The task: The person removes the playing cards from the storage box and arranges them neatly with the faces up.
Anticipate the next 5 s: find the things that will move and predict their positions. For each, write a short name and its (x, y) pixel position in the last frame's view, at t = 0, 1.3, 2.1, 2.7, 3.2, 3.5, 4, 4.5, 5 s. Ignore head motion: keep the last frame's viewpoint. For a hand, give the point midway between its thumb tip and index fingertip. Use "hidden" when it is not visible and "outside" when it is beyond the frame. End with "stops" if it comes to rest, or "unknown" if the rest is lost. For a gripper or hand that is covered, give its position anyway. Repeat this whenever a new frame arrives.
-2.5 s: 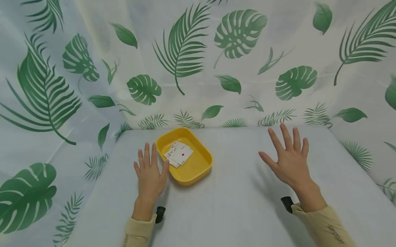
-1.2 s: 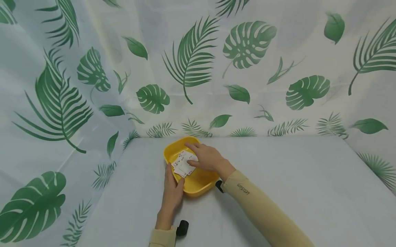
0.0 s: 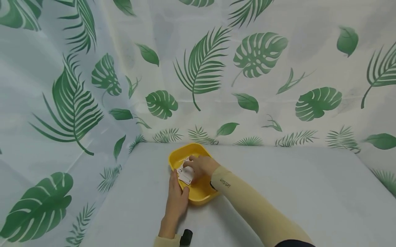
ace of diamonds card: (189, 170) (190, 171) (189, 161) (208, 154) (232, 157) (235, 163) (240, 169) stops
right hand: (194, 175) (197, 172) (194, 168) (213, 162) (238, 163) (242, 169) (246, 173) (246, 174) (229, 155)

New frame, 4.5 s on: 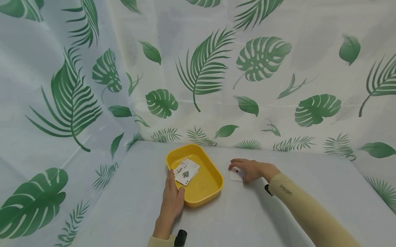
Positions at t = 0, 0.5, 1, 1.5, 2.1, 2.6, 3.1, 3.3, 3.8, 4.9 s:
ace of spades card: (186, 174) (186, 174) (186, 174) (186, 174) (182, 175) (182, 174) (182, 169) (181, 167) (190, 158) (252, 170)
right hand: (243, 177) (227, 157) (196, 163) (188, 178) (186, 180) (187, 178) (186, 173) (186, 171) (195, 165) (256, 173)

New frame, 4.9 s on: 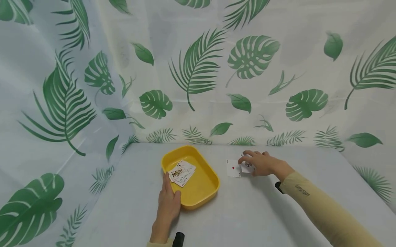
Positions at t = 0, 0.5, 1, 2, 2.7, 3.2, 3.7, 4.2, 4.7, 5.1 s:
colored joker card: (178, 172) (178, 172) (178, 172) (178, 172) (171, 173) (171, 176) (172, 176) (175, 172) (176, 166) (187, 158)
right hand: (251, 169) (257, 172) (252, 170) (182, 166) (179, 170) (179, 173) (180, 173) (180, 172) (181, 169) (193, 163)

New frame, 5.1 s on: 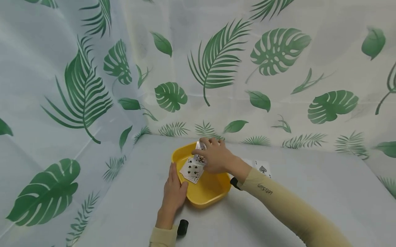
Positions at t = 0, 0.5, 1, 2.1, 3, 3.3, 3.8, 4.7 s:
colored joker card: (200, 155) (241, 155) (274, 167) (283, 172) stops
right hand: (206, 160) (244, 160) (278, 169) (287, 174) (238, 153) (209, 158) (195, 169) (196, 168)

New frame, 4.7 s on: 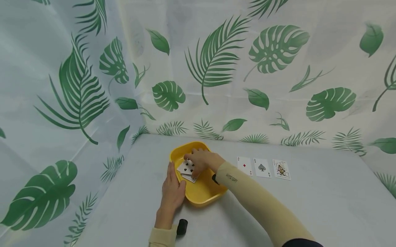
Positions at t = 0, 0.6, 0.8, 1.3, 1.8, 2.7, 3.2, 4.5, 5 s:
six of spades card: (189, 167) (194, 157) (202, 156) (226, 157) (241, 178) (245, 191) stops
right hand: (195, 168) (198, 162) (207, 163) (230, 165) (245, 185) (249, 195) (242, 173) (188, 169) (185, 171)

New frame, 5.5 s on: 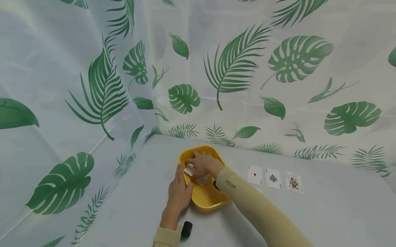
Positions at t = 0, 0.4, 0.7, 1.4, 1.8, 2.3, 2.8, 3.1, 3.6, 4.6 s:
ace of hearts card: (191, 170) (192, 167) (193, 164) (233, 173) (259, 189) (277, 206) (282, 206) (283, 204) stops
right hand: (195, 171) (195, 170) (196, 169) (234, 179) (258, 196) (276, 209) (280, 212) (276, 206) (249, 172) (199, 171)

